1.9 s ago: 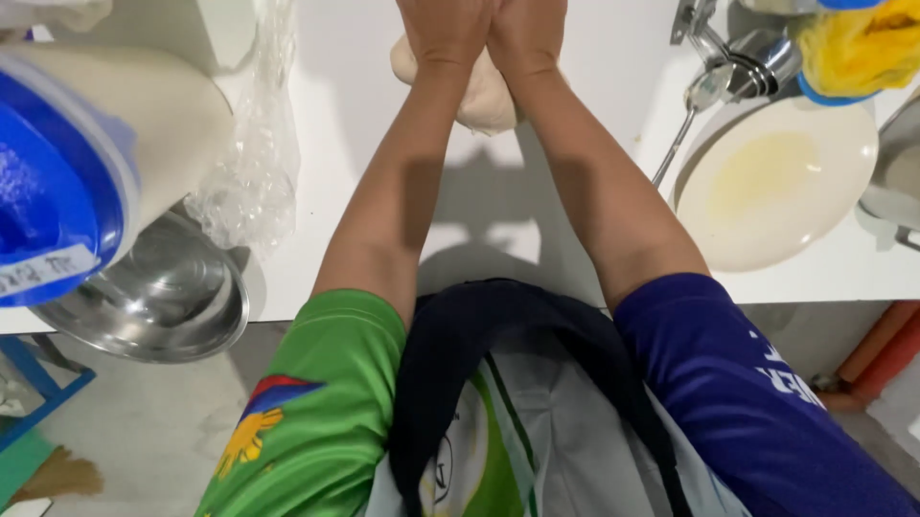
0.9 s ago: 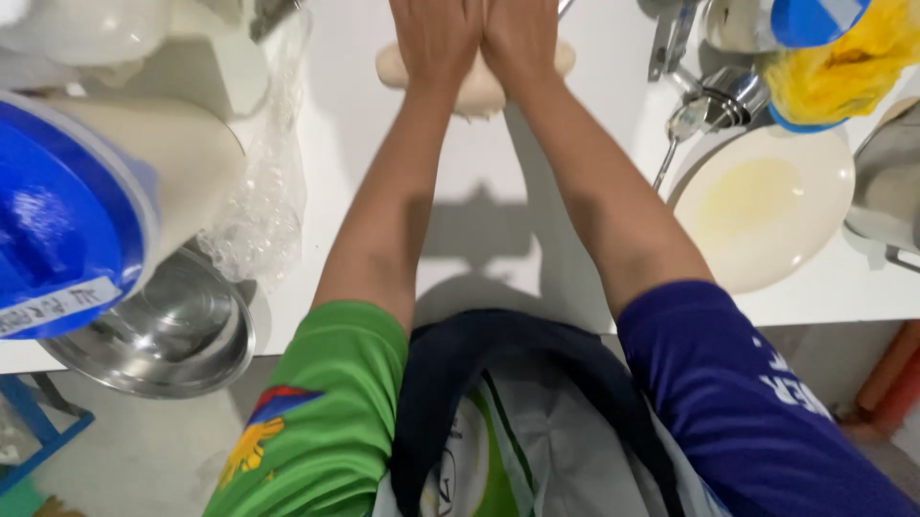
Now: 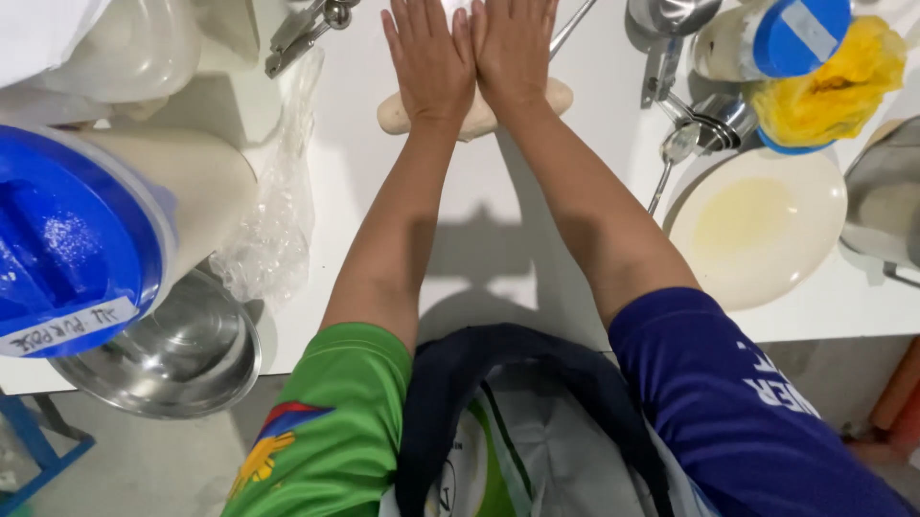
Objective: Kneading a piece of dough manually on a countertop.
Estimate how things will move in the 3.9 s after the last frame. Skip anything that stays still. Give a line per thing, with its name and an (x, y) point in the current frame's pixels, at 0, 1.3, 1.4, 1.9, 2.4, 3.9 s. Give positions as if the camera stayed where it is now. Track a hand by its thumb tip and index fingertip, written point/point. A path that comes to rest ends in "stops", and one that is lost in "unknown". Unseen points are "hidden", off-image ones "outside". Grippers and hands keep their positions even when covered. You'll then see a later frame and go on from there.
pale piece of dough: (474, 109) (489, 211) (493, 211) (497, 164) (512, 184) (488, 228)
left hand: (468, 13)/outside (457, 163)/(478, 175) (455, 151)/(487, 163) (516, 223)/(505, 195) (566, 127)/(538, 118) (486, 256)/(486, 198)
right hand: (477, 8)/outside (502, 172)/(509, 164) (516, 161)/(508, 159) (601, 133)/(587, 115) (593, 196)/(584, 184) (526, 219)/(524, 174)

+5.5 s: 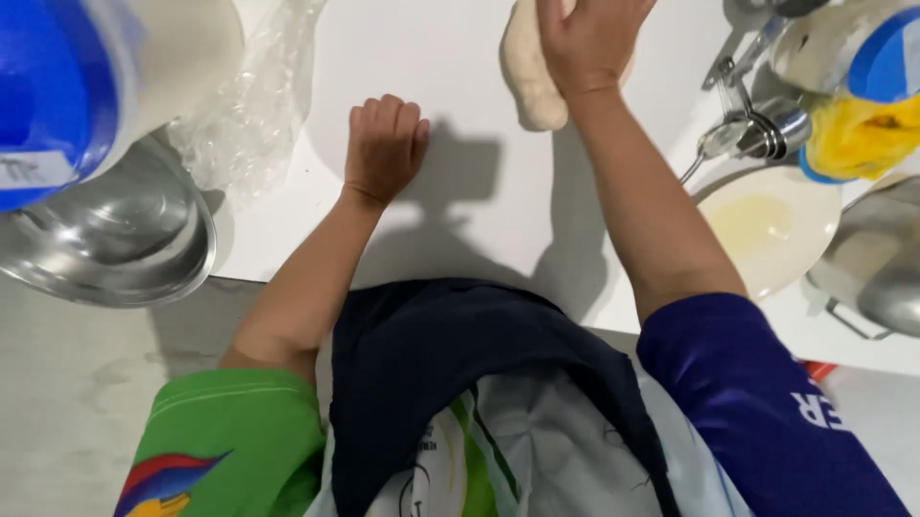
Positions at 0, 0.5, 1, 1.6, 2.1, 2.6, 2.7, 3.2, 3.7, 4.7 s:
pale piece of dough: hidden (537, 140) (632, 27) (509, 132) outside (520, 132) (513, 151) (525, 138) (531, 125) (530, 34)

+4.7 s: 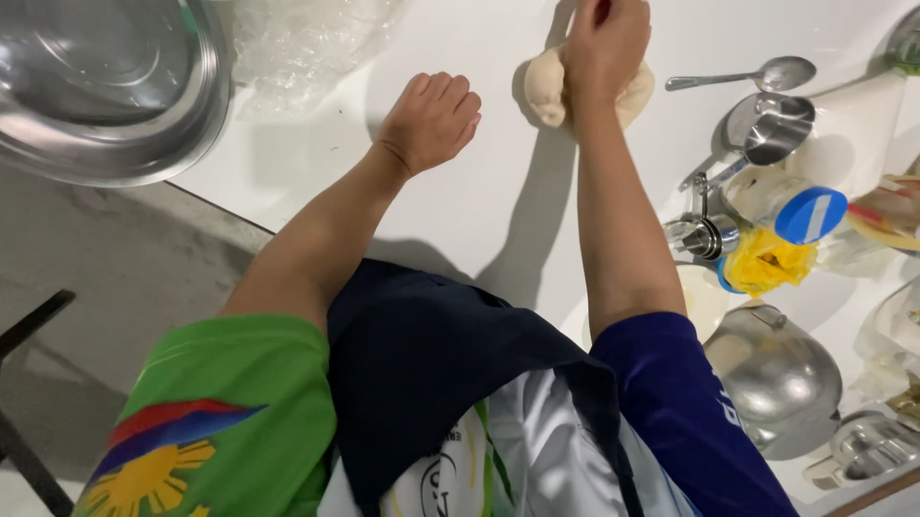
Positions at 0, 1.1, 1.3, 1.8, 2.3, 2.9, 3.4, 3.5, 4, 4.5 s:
pale piece of dough: (586, 89) (594, 40) (581, 57) (546, 151) (608, 159) (595, 146) (600, 135) (593, 141) (612, 105) (630, 76)
right hand: outside/(605, 12) outside outside (506, 142)/(539, 97) (668, 127)/(649, 110) (607, 70)/(633, 39) (650, 61)/(643, 81) (641, 73)/(631, 114) (616, 45)/(634, 22) (672, 37)/(661, 27)

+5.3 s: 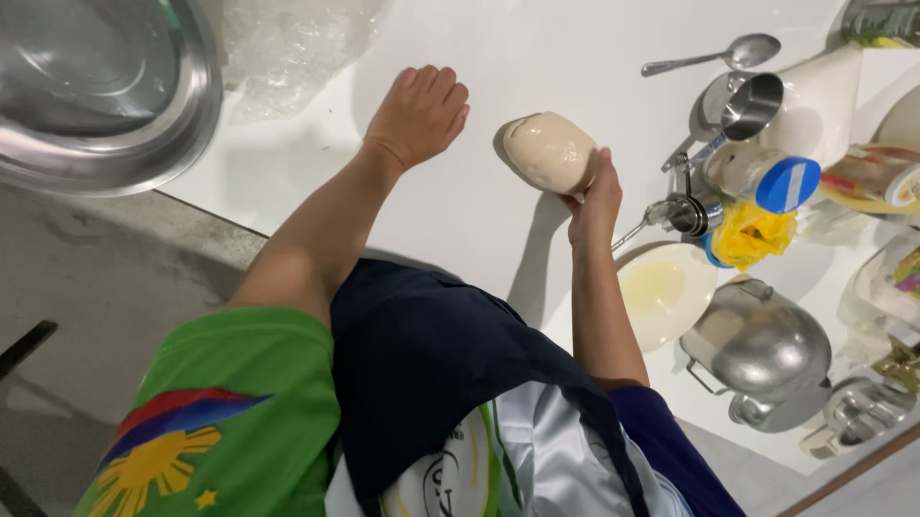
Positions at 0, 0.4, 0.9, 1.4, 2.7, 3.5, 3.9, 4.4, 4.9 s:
pale piece of dough: (551, 152) (624, 134) (556, 154) (535, 195) (548, 130) (551, 126) (576, 28) (540, 115) (538, 135)
left hand: (461, 102)/(449, 94) (462, 102)/(450, 95) (463, 103)/(451, 96) (463, 102)/(454, 97) (463, 101)/(451, 95) (468, 98)/(457, 92) (463, 98)/(452, 96) (464, 105)/(454, 96) (497, 89)/(493, 93)
right hand: (599, 148)/(599, 143) (595, 153)/(633, 142) (594, 84)/(591, 87) (542, 165)/(550, 149) (558, 103)/(565, 112) (534, 125)/(545, 87) outside (495, 152)/(522, 116) (604, 144)/(593, 125)

